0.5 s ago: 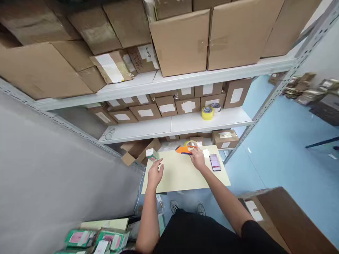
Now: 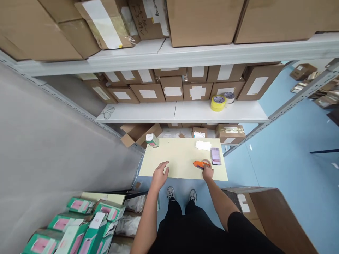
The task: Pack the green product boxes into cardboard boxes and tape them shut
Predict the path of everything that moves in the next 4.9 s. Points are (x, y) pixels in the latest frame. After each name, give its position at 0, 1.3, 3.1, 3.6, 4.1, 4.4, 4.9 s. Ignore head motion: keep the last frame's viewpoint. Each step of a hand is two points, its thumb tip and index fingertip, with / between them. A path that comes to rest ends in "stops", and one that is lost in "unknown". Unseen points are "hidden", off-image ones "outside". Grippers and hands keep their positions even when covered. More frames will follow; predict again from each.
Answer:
orange and blue tape dispenser: (200, 164) (207, 168) stops
left hand: (167, 168)/(170, 162) outside outside unknown
right hand: (204, 169)/(202, 166) outside/(76, 238) outside outside unknown

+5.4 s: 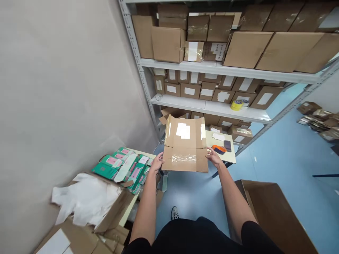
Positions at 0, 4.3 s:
cardboard box with white labels: (185, 145) (194, 127)
left hand: (166, 161)/(165, 152) (178, 115)/(178, 118)
right hand: (206, 157)/(206, 148) (212, 128)/(217, 126)

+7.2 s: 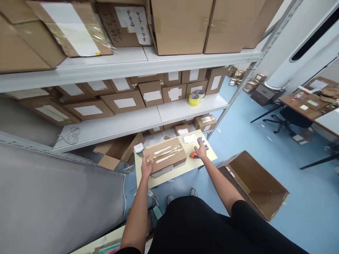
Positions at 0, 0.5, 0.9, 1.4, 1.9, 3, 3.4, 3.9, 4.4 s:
orange and blue tape dispenser: (194, 155) (200, 149) (204, 144) (230, 144) (233, 145) (218, 150) (204, 151) stops
cardboard box with white labels: (165, 157) (165, 157) (167, 160) (177, 157) (186, 156) (187, 160) (185, 160) (188, 160) (189, 160)
left hand: (151, 159)/(149, 156) (151, 161)/(149, 159) (154, 164)/(150, 162) (164, 157)/(161, 155) (172, 153)/(171, 151) (174, 158)/(173, 156) (174, 158)/(173, 156) (187, 154)/(184, 148) (183, 147)/(183, 148)
right hand: (195, 147)/(196, 141) (201, 159)/(199, 157) (201, 153)/(202, 152) (218, 152)/(218, 152) (219, 151)/(218, 150) (204, 154)/(203, 152) (195, 156)/(195, 154) stops

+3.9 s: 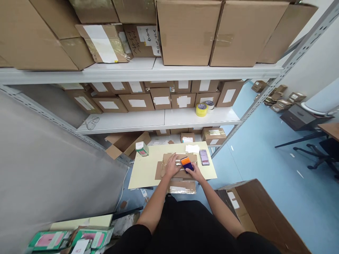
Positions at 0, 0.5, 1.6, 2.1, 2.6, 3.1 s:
left hand: (180, 164)/(179, 156) (175, 155)/(176, 156) (158, 158)/(155, 163) (158, 163)/(155, 168) unknown
right hand: (186, 169)/(188, 167) (186, 170)/(188, 167) (188, 162)/(193, 162) (186, 164)/(191, 162) stops

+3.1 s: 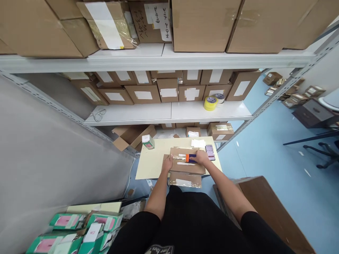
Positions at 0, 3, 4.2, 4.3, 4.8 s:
orange and blue tape dispenser: (190, 158) (208, 165) stops
cardboard box with white labels: (185, 164) (174, 155) (174, 156) (177, 156) (177, 151)
right hand: (190, 158)/(197, 156) (188, 162)/(190, 155) (182, 160)/(181, 159) (186, 163)/(187, 155) (189, 163)/(189, 150)

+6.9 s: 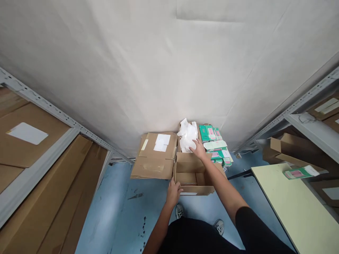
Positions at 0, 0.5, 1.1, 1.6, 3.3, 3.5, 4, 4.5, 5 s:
cardboard box with white labels: (215, 177) (192, 174) (198, 170) (251, 179) outside outside outside outside outside
green and white product box: (301, 172) (301, 172) (301, 172) (301, 172) (299, 159) (299, 159) (319, 154) outside outside
white packing sheet: (188, 138) (188, 138) (199, 153) (239, 181) (338, 197) stops
right hand: (190, 147)/(193, 140) (192, 141)/(192, 139) (206, 168)/(202, 164) (257, 187)/(259, 174) (318, 158)/(311, 159) (321, 159)/(315, 160) outside/(338, 168) unknown

